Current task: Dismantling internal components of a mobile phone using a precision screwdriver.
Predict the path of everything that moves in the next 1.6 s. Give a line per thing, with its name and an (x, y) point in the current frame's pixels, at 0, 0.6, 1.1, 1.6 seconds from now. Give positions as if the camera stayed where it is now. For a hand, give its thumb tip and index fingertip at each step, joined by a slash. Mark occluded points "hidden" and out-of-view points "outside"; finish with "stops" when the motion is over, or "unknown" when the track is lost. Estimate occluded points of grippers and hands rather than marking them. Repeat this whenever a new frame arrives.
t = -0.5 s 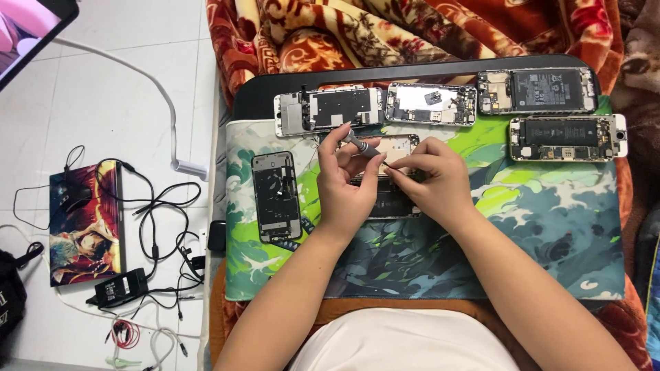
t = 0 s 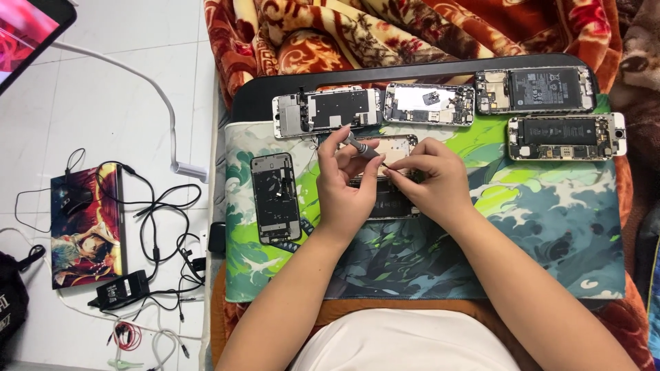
gray precision screwdriver: (363, 148) (355, 148) (376, 172) (410, 200)
left hand: (381, 160)/(345, 128) (370, 157)/(327, 127) (395, 183)/(354, 149) (417, 207)/(417, 179)
right hand: (391, 170)/(393, 166) (396, 186)/(403, 156) (410, 222)/(426, 193) (410, 220)/(428, 199)

